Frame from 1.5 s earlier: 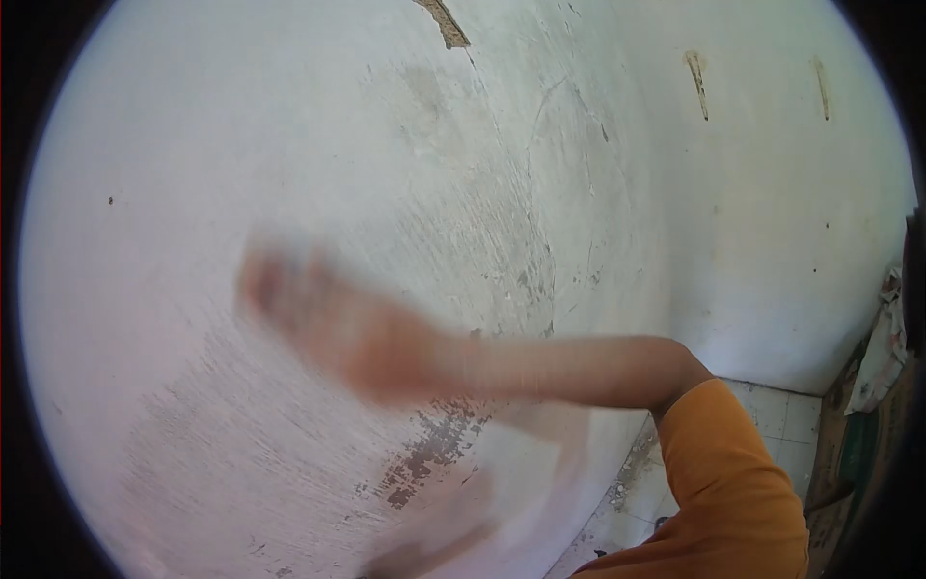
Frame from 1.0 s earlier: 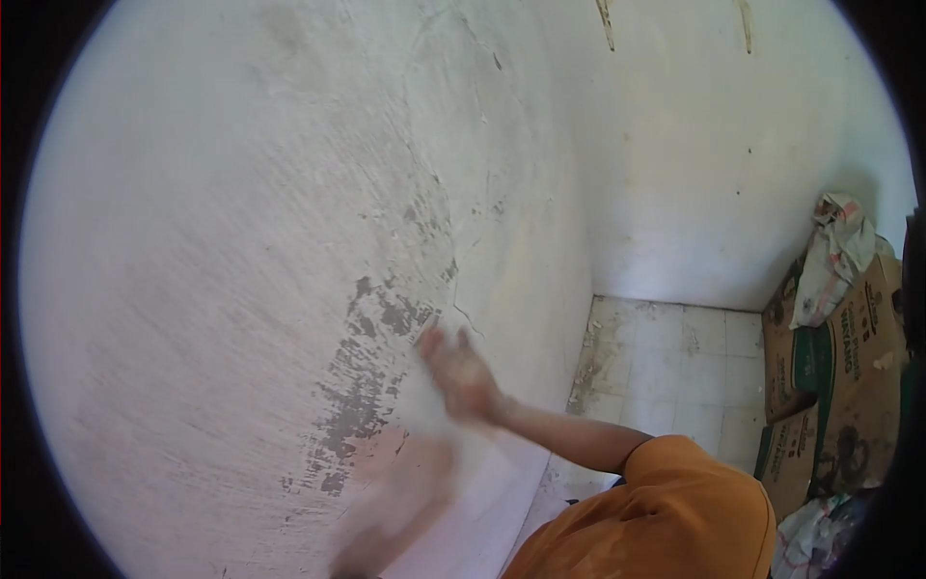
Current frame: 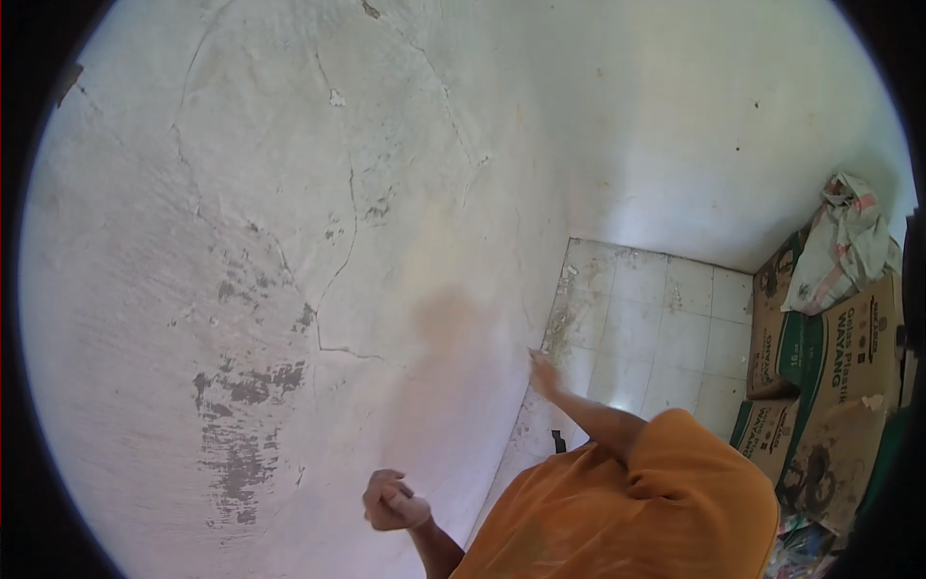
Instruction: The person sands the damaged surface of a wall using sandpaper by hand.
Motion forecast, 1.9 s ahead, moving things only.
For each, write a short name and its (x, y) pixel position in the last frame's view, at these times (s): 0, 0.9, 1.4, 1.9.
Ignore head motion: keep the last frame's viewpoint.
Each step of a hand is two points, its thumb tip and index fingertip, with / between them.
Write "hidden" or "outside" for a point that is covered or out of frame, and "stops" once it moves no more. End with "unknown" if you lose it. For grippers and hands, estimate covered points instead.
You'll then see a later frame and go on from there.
folded piece of sandpaper: (534, 358) (492, 104) (427, 99) (423, 48)
left hand: (377, 492)/(388, 486) (358, 308)/(363, 298) (369, 256)/(372, 259) (367, 252)/(369, 254)
right hand: (529, 366)/(525, 352) (492, 117)/(497, 98) (431, 112)/(430, 76) (423, 61)/(422, 34)

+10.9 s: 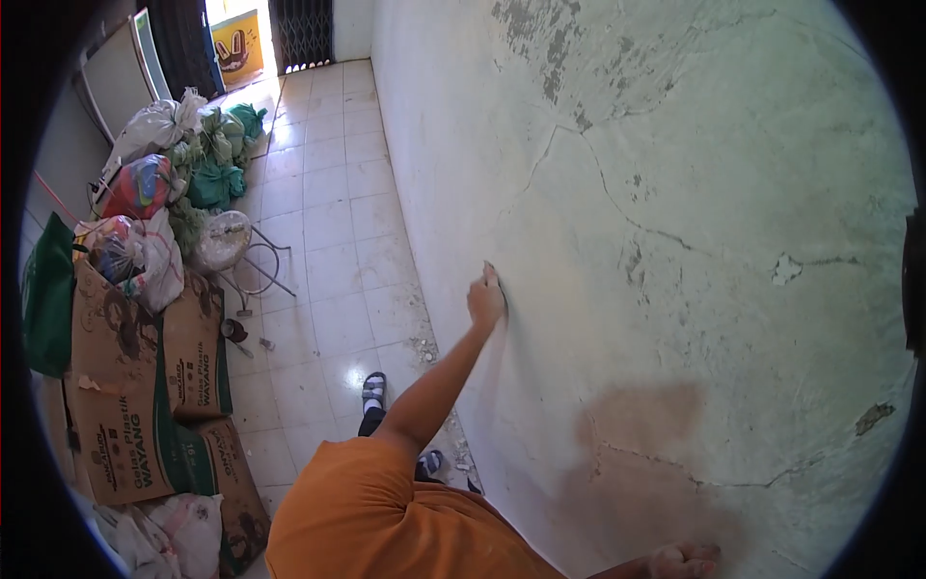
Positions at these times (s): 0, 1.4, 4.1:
folded piece of sandpaper: (493, 278) (479, 200) hidden
left hand: (494, 272)/(500, 296) (483, 204)/(480, 189) unknown
right hand: (707, 569)/(681, 563) (719, 523)/(678, 526) unknown

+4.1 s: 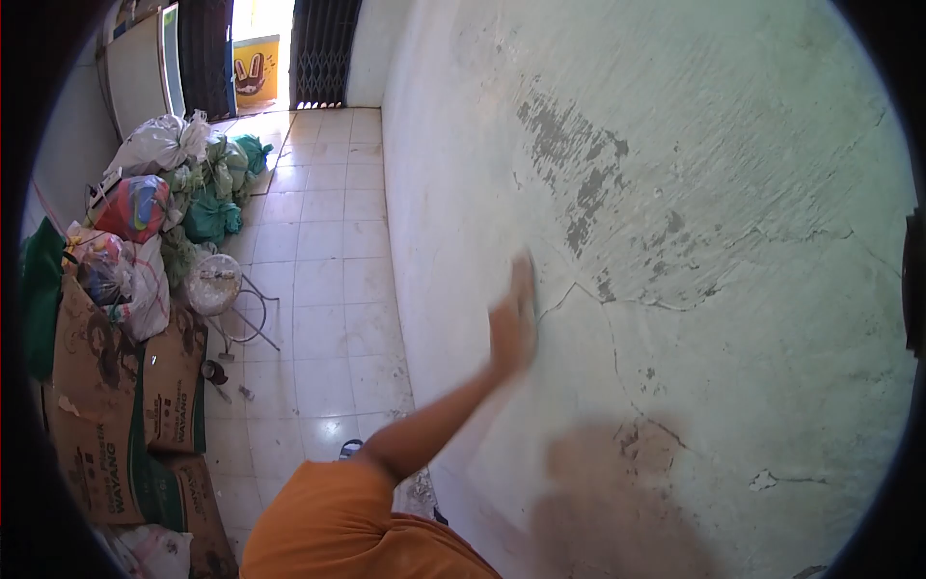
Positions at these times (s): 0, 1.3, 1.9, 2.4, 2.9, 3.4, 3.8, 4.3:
folded piece of sandpaper: hidden (488, 203) (509, 256) (527, 307) (371, 433) (330, 500) (262, 437) (292, 319)

